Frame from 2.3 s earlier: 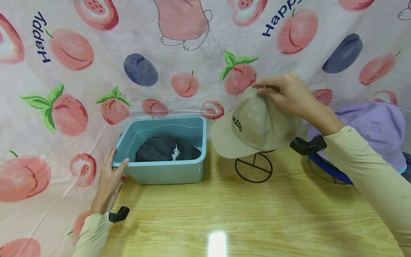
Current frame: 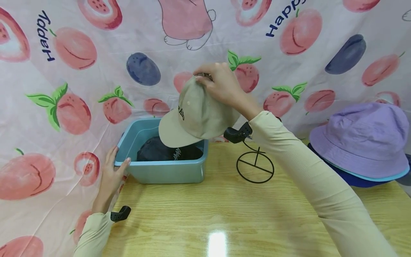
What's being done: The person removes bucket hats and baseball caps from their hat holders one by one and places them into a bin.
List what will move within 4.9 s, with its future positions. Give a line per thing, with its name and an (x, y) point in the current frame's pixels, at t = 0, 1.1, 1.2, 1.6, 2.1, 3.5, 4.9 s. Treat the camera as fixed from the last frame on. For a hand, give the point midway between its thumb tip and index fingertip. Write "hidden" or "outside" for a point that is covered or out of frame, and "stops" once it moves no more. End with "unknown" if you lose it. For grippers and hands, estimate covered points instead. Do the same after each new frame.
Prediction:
beige baseball cap: (199, 113) (167, 127) (167, 128) (162, 135) (161, 143) (164, 145) (164, 145)
right hand: (196, 76) (166, 95) (165, 98) (163, 106) (165, 117) (184, 130) (229, 109)

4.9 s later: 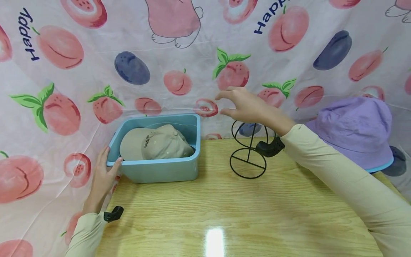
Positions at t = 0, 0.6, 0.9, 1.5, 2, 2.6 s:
right hand: (218, 107) (241, 110) (252, 108) (282, 106) (303, 99) (328, 104)

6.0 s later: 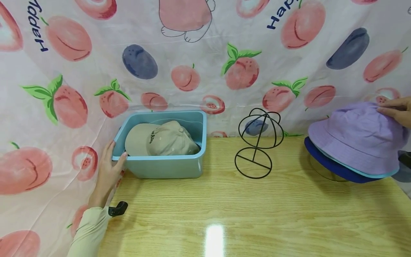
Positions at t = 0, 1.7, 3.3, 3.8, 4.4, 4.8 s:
purple bucket hat: (360, 137) hidden hidden (325, 91) (295, 85) (277, 84)

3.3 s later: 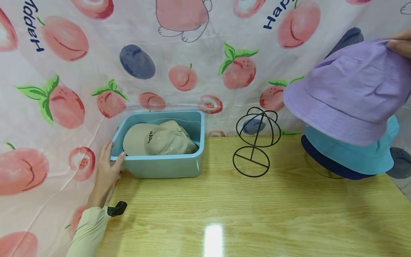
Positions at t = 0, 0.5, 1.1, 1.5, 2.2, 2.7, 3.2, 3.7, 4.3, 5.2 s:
purple bucket hat: hidden (320, 90) (291, 85) (273, 84) (238, 90) (217, 97) (197, 103) (176, 115) (157, 122) (164, 129)

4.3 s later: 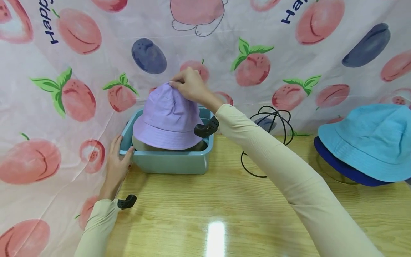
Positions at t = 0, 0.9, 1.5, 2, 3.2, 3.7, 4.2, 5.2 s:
purple bucket hat: (169, 119) (175, 125) (173, 132) (175, 132) stops
right hand: (171, 83) (180, 99) (180, 114) (186, 114) (194, 105) (211, 99) (231, 98) (274, 101)

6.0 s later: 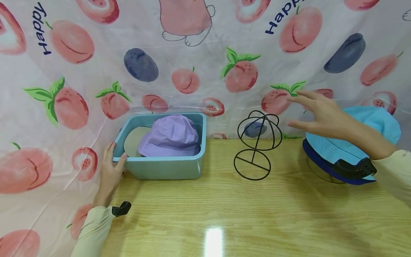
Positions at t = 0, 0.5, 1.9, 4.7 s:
light blue bucket hat: (360, 137) (360, 137) (349, 142) hidden
right hand: (288, 112) (307, 114) (365, 114) unknown

